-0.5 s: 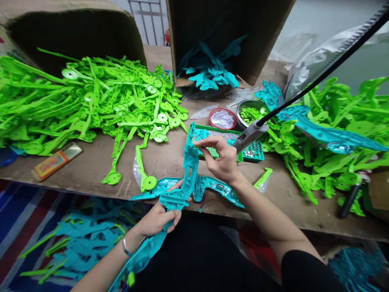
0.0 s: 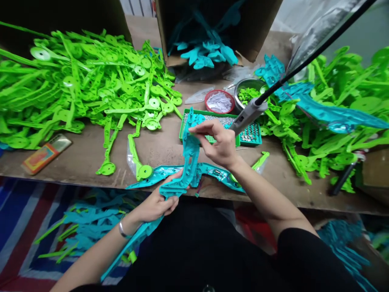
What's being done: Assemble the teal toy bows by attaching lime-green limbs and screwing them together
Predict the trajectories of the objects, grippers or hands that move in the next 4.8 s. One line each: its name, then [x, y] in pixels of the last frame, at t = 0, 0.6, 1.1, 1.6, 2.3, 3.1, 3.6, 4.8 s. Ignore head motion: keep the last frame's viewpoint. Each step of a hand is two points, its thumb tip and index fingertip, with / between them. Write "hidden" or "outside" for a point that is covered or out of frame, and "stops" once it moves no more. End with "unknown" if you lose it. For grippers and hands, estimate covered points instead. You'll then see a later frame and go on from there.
teal bow cover shell: [174, 188] [179, 132] [177, 120] [182, 124] stops
small lime-green plastic piece: hidden hidden [216, 79] [221, 119] stops
left hand: [181, 196]/[185, 175] [183, 146]/[179, 144] [185, 127]/[180, 127] [183, 132]/[182, 117] [196, 195]/[206, 189] [197, 167]/[199, 160] [198, 170]/[193, 159] [199, 160]/[188, 144]
right hand: [196, 134]/[192, 130] [243, 152]/[241, 146] [241, 159]/[237, 155] [224, 180]/[218, 178] [211, 183]/[209, 185] [218, 170]/[217, 170] [213, 171]/[210, 172] [210, 170]/[205, 172]

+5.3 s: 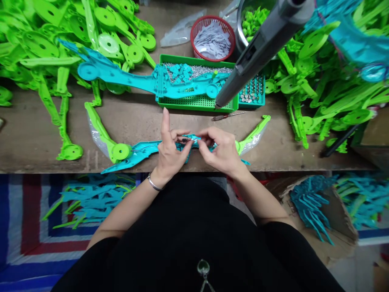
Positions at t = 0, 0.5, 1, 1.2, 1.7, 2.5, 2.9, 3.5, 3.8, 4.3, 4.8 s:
left hand: [196, 140]/[166, 109] [197, 144]/[171, 115] [192, 142]/[187, 112] [193, 140]/[189, 112] [193, 140]/[188, 113] [192, 141]/[192, 144] [191, 141]/[190, 145] [189, 164]/[191, 144] stops
right hand: [197, 141]/[193, 138] [189, 144]/[190, 140] [194, 142]/[199, 142] [188, 146]/[197, 143] [188, 144]/[199, 139] [199, 135]/[198, 139] [198, 136]/[193, 136] [192, 136]/[191, 138] [191, 137]/[190, 139] [190, 133]/[187, 133] [190, 146]/[192, 141]

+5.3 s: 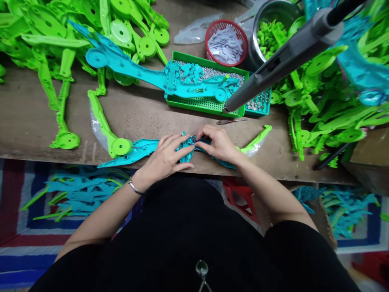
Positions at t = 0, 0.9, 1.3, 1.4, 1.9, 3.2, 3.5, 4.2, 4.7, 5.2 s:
left hand: [191, 164]/[193, 149] [192, 147]/[193, 150] [192, 148]/[194, 150] [192, 148]/[194, 150] [192, 147]/[195, 150] [189, 152]/[196, 147] [188, 154]/[195, 148] [186, 156]/[196, 147] [183, 155]/[195, 149] [193, 162]/[196, 147]
right hand: [195, 143]/[197, 141] [195, 143]/[198, 143] [195, 142]/[198, 143] [196, 142]/[198, 143] [196, 142]/[198, 144] [194, 142]/[194, 140] [197, 143]/[194, 144] [196, 143]/[195, 137] [230, 131]/[223, 131] [229, 142]/[224, 142]

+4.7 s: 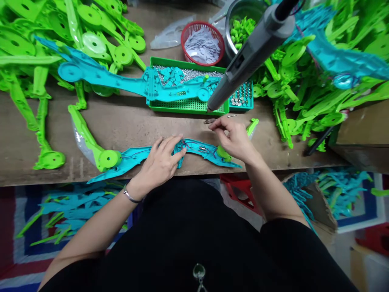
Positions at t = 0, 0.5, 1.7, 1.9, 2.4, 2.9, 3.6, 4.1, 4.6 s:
teal bow cover shell: [151, 84] [151, 84] outside [176, 124] [253, 151] [246, 140] [197, 136] [187, 151] [187, 150]
teal bow base with lime-green limbs: [181, 151] [178, 151] [155, 155] [179, 151] [185, 153] [184, 152] [183, 156] [177, 158] [184, 158]
left hand: [174, 159]/[186, 151] [185, 165]/[186, 149] [182, 163]/[186, 153] [185, 162]/[188, 151] [189, 161]/[193, 151] [189, 162]/[195, 151] [191, 162]/[193, 152] [192, 163]/[189, 153] [193, 169]/[186, 159]
right hand: [216, 129]/[210, 130] [217, 140]/[213, 141] [108, 141]/[60, 117] [191, 143]/[195, 130] [256, 159]/[256, 151] [247, 149]/[247, 142] [206, 142]/[204, 132] [196, 153]/[189, 141] [191, 153]/[186, 136]

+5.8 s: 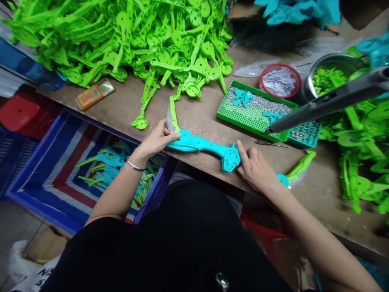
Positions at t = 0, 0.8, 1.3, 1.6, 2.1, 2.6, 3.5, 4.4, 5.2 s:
teal bow cover shell: [230, 157] [236, 163] [231, 160] [232, 159] [229, 156] [231, 155] [255, 165] [261, 166] [259, 166]
teal bow base with lime-green limbs: [228, 162] [233, 167] [229, 164] [230, 163] [227, 160] [229, 159] [251, 167] [272, 172] [260, 169]
left hand: [180, 136]/[174, 121] [237, 147]/[221, 153] [238, 146]/[217, 152] [240, 148]/[223, 151] [273, 181]/[260, 180] [278, 179]/[265, 178] [287, 195]/[272, 192] [279, 194]/[267, 191] [280, 194]/[267, 191]
right hand: [239, 164]/[238, 141] [248, 166]/[244, 144] [251, 153]/[247, 161] [249, 156]/[242, 150] [245, 151]/[239, 151] [262, 159]/[260, 167] [305, 188]/[313, 170] [290, 204]/[312, 176] [277, 208]/[286, 183]

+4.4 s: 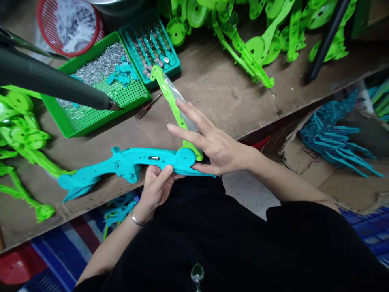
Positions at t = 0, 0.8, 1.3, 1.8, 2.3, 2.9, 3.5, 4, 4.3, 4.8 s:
teal bow cover shell: [126, 164] [127, 164] [126, 164] [123, 166] [129, 161] [135, 157] [134, 156] [134, 157] [133, 157] [130, 161]
teal bow base with lime-green limbs: [127, 168] [128, 168] [126, 168] [124, 170] [129, 166] [136, 162] [135, 160] [135, 161] [134, 161] [131, 166]
small red-handled screwdriver: [149, 105] [149, 105] [149, 105] [183, 126] [245, 163] [228, 167] [227, 165] [227, 163] [227, 167] [234, 86]
left hand: [174, 164]/[178, 160] [175, 164]/[179, 161] [177, 167]/[181, 168] [178, 168]/[182, 164] [176, 163]/[180, 162] [172, 163]/[172, 160] [173, 162]/[172, 157] [172, 161]/[172, 158] [173, 161]/[173, 159] [176, 158]/[179, 159]
right hand: [188, 165]/[163, 128] [194, 169]/[163, 152] [164, 131]/[153, 129] [139, 127]/[143, 130] [240, 165]/[250, 162] [217, 173]/[222, 170] [218, 169]/[225, 166] [220, 168]/[226, 165] [218, 174]/[224, 171] [222, 98]/[230, 83]

